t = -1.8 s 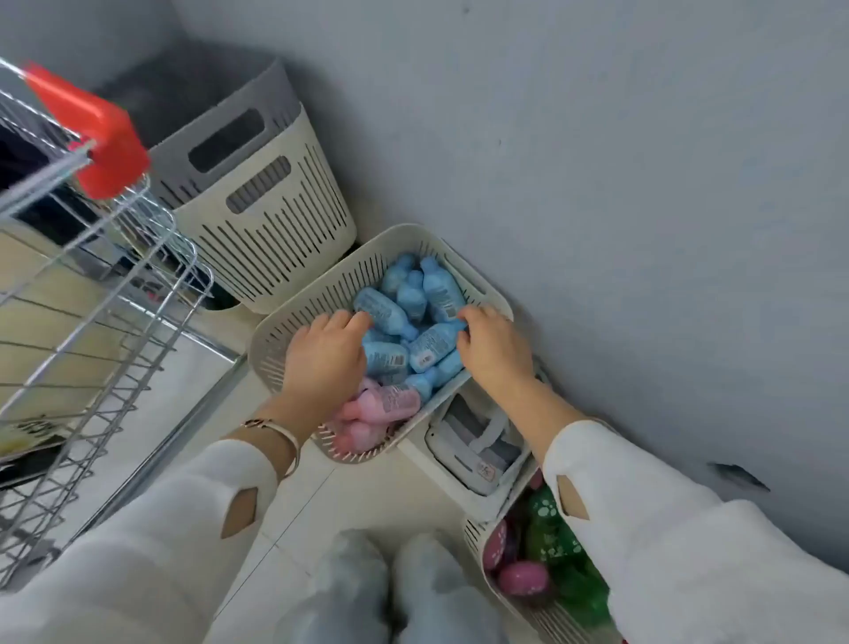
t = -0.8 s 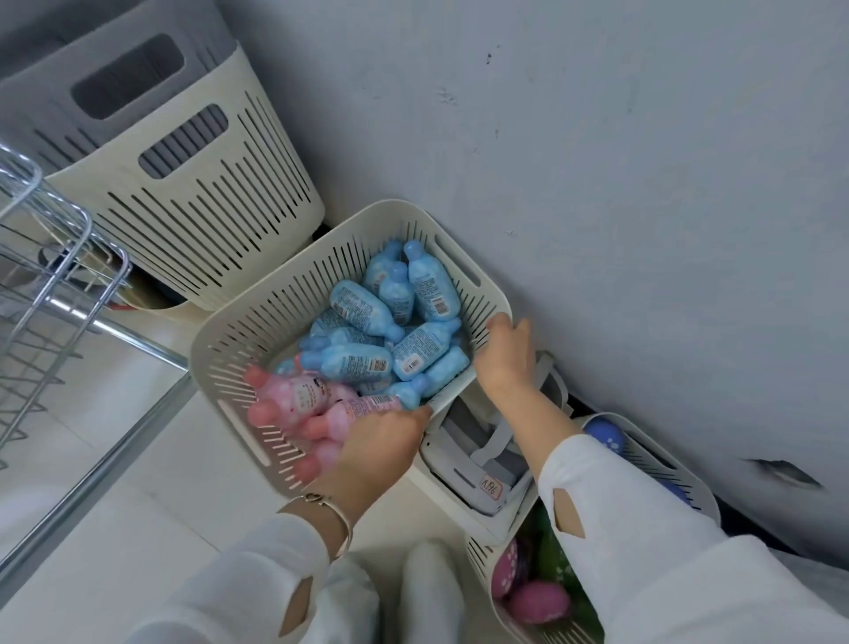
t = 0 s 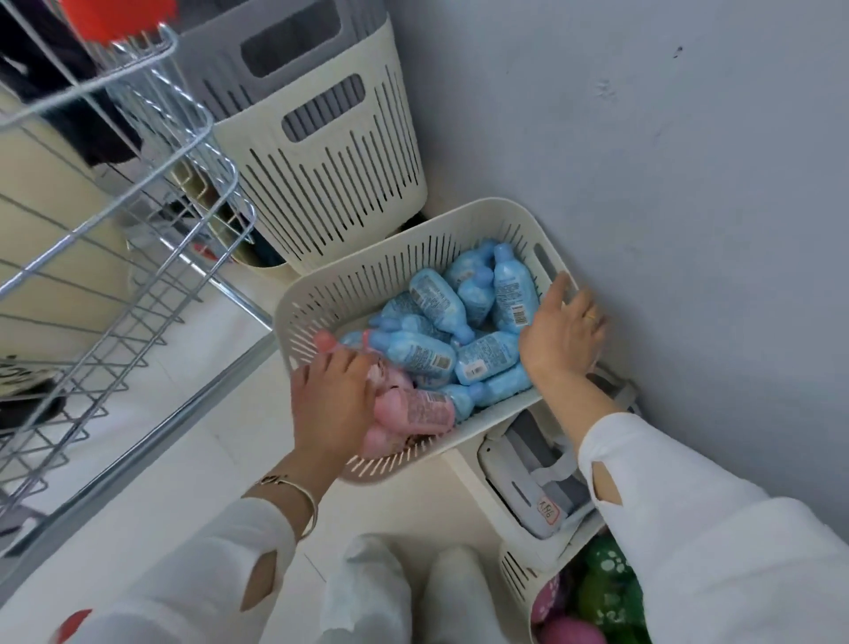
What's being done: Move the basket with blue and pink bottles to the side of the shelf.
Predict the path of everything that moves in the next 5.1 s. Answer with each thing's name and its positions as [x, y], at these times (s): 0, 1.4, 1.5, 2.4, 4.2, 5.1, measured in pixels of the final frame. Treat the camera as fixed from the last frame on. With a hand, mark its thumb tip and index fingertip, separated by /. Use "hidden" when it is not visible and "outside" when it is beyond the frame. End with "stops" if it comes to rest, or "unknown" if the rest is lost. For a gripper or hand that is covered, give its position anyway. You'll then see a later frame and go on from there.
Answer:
cream basket of blue and pink bottles: [427, 339] [433, 365] [451, 381] outside outside outside
left hand: [365, 381]/[369, 358] [260, 374]/[265, 347] [252, 384]/[261, 348] unknown
right hand: [533, 325]/[571, 274] [674, 319]/[667, 335] [754, 350]/[737, 368] unknown

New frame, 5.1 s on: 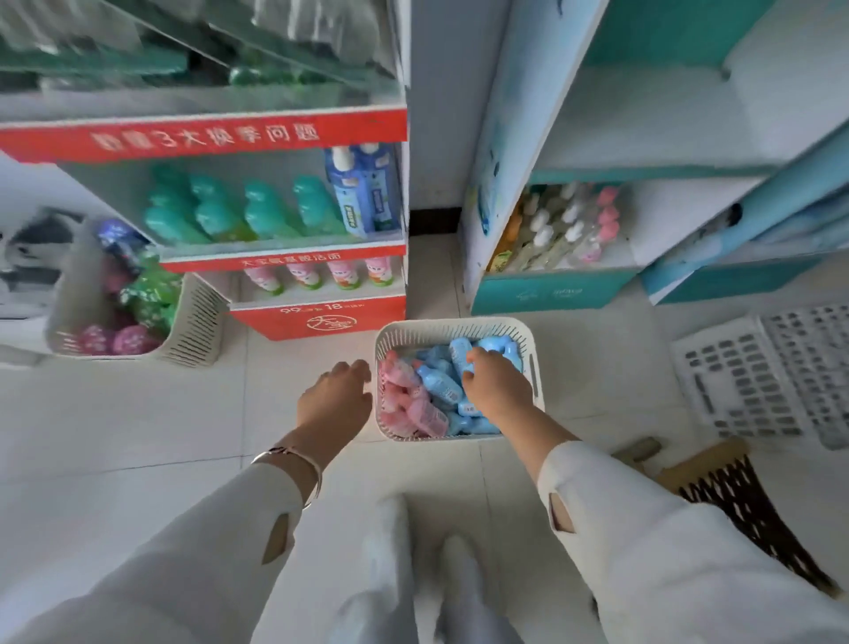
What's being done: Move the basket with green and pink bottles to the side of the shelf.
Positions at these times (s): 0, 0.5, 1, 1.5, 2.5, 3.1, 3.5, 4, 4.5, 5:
cream basket of green and pink mushroom-cap bottles: [133, 295] [133, 295] [133, 295] [133, 295] [131, 287] [110, 358] [126, 373] [132, 391] [118, 382] [130, 385]
left hand: [363, 384]/[366, 367] outside outside outside [109, 356]/[108, 348] [54, 413]/[37, 412] [108, 350]/[112, 345] [92, 374]/[96, 368] [26, 440]/outside [28, 441]/[28, 448]
right hand: [470, 366]/[468, 357] [113, 407]/[121, 393] outside outside [125, 322]/[130, 317] [92, 336]/[98, 333] [144, 300]/[137, 278] [170, 329]/[177, 312] [118, 342]/[104, 325] [163, 319]/[176, 310]

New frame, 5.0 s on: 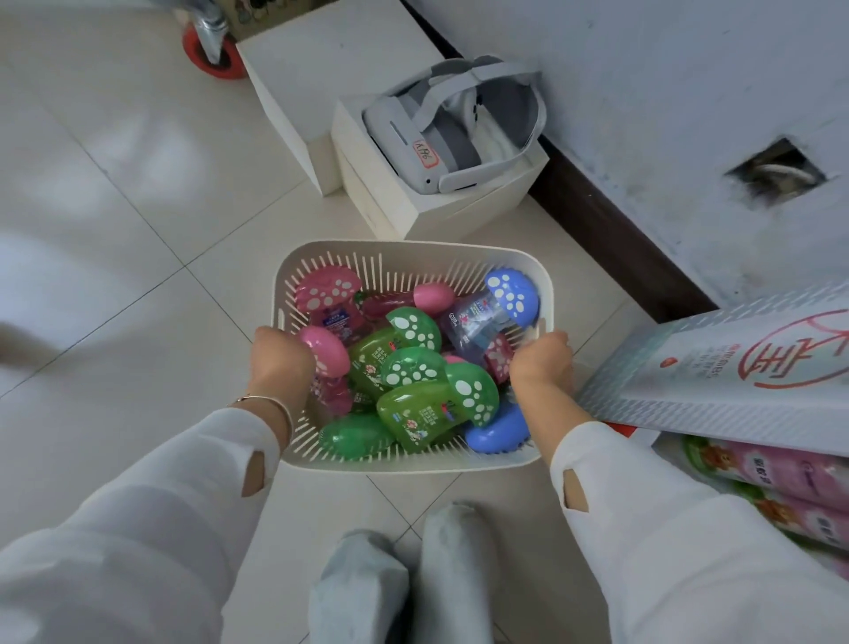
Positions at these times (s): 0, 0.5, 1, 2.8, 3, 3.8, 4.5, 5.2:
cream basket of green and pink mushroom-cap bottles: [413, 356] [450, 450] hidden hidden hidden hidden hidden hidden
left hand: [287, 342]/[276, 340] [195, 407]/[188, 406] unknown
right hand: [539, 345]/[556, 343] [652, 418]/[667, 403] unknown

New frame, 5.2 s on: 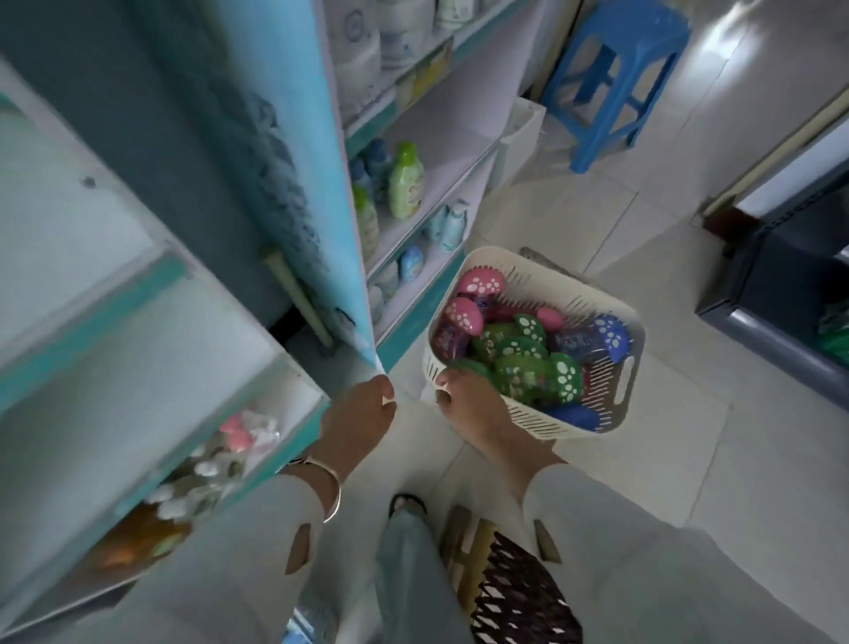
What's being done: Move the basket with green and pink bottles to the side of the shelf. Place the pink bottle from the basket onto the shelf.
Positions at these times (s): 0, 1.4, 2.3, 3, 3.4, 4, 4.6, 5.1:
cream basket of blue and pink bottles: [309, 624] [309, 624] [254, 636] outside outside outside stops
pink lotion bottle: hidden outside outside outside outside outside [80, 628] outside
left hand: [390, 393]/[388, 387] outside/[171, 640] outside unknown
right hand: [438, 385]/[438, 380] [203, 608]/[200, 606] outside unknown

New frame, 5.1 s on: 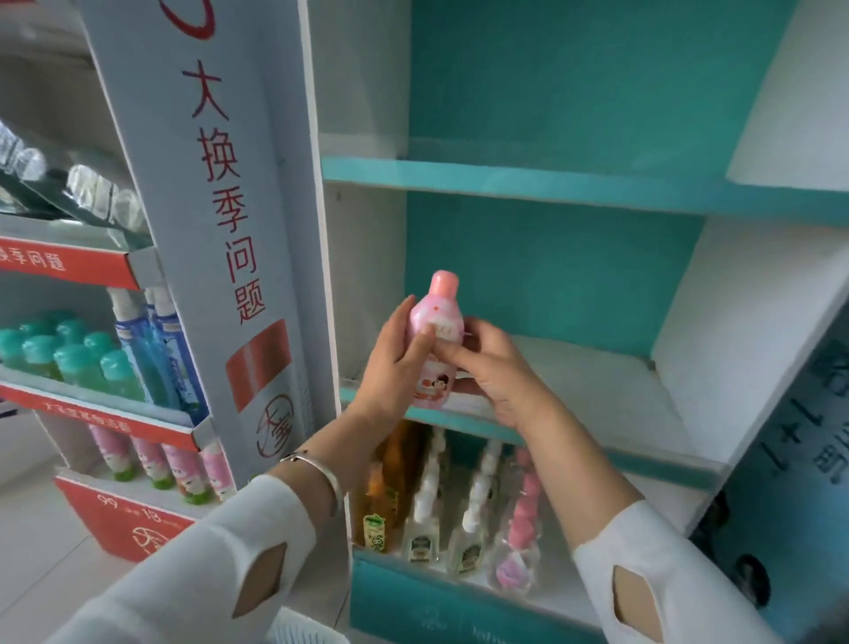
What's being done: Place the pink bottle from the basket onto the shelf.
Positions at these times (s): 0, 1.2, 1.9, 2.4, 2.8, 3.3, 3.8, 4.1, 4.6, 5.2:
pink lotion bottle: [434, 341] [423, 292] [431, 286] stops
pink lotion bottle: outside outside outside outside outside outside [236, 539] [267, 491] [274, 418] [428, 318]
left hand: [431, 323]/[422, 296] [391, 320]/[400, 302] [136, 608]/[155, 599] outside outside outside [229, 487]/[213, 494] [249, 429]/[259, 434] [265, 441]/[257, 417] [407, 346]/[410, 311]
right hand: [427, 339]/[431, 328] [419, 309]/[424, 299] [212, 584]/[213, 566] [230, 621]/[228, 613] [215, 640]/[216, 630] outside/[195, 636] [217, 566]/[227, 535] [243, 496]/[275, 453] [260, 426]/[286, 403] [411, 327]/[431, 316]

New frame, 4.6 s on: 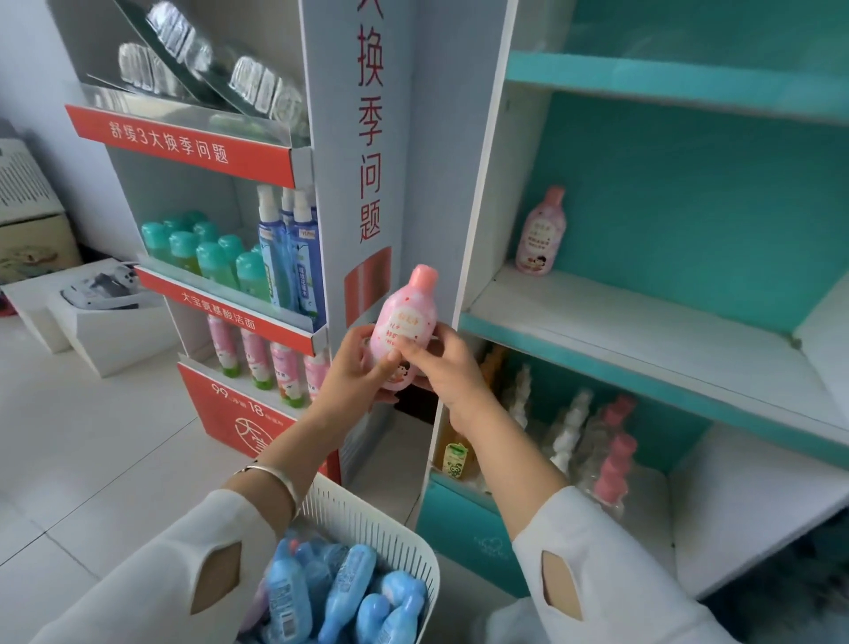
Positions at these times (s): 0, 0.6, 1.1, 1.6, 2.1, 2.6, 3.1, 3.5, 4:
pink lotion bottle: [403, 331] [558, 256] [533, 239] stops
pink lotion bottle: [261, 538] [261, 538] [261, 538] [261, 538] [261, 538] [261, 538] [258, 538] [248, 540] [330, 478]
left hand: [400, 349]/[389, 327] [539, 280]/[542, 246] [550, 268]/[543, 245] [479, 306]/[487, 298] [284, 461]/[291, 467] [255, 518]/[262, 514] [244, 541]/[244, 543] [254, 479]/[258, 481] [328, 421]/[314, 432]
right hand: [394, 335]/[411, 320] [535, 264]/[554, 258] [521, 250]/[530, 246] [489, 283]/[485, 286] [339, 463]/[337, 450] [311, 520]/[308, 510] [311, 526]/[309, 517] [295, 508]/[293, 492] [315, 493]/[321, 454]

